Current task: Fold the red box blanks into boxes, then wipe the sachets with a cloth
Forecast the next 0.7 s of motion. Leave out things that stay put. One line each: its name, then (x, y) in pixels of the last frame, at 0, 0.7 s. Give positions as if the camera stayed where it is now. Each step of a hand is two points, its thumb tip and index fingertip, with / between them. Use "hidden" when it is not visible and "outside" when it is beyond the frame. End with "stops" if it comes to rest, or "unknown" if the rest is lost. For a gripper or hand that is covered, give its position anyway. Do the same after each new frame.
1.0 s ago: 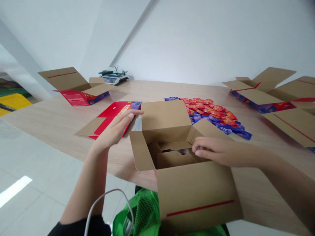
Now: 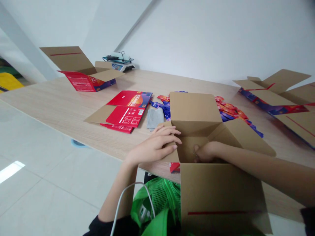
red cardboard box: (202, 147) (199, 139)
left hand: (176, 148)/(183, 147) (148, 118)/(153, 118)

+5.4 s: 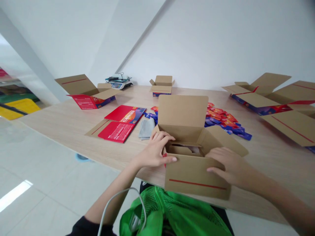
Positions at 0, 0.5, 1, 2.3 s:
red cardboard box: (185, 149) (185, 145) (185, 141) (186, 141)

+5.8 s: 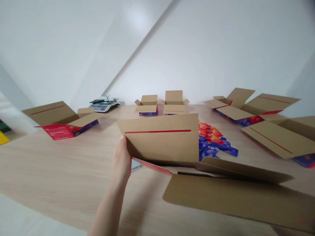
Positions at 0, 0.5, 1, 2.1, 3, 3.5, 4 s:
red cardboard box: (182, 164) (182, 166) (172, 181) (170, 180) (170, 175) (103, 149) (8, 162)
left hand: (124, 137)/(133, 133) (126, 157)/(138, 156) (132, 156)/(143, 156) (154, 183)/(147, 193) (171, 229)/(155, 216) (73, 180)/(66, 191) (12, 168)/(6, 171)

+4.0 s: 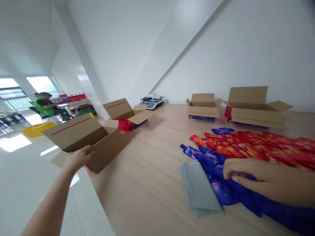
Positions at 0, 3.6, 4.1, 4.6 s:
red cardboard box: (94, 144) (126, 132) stops

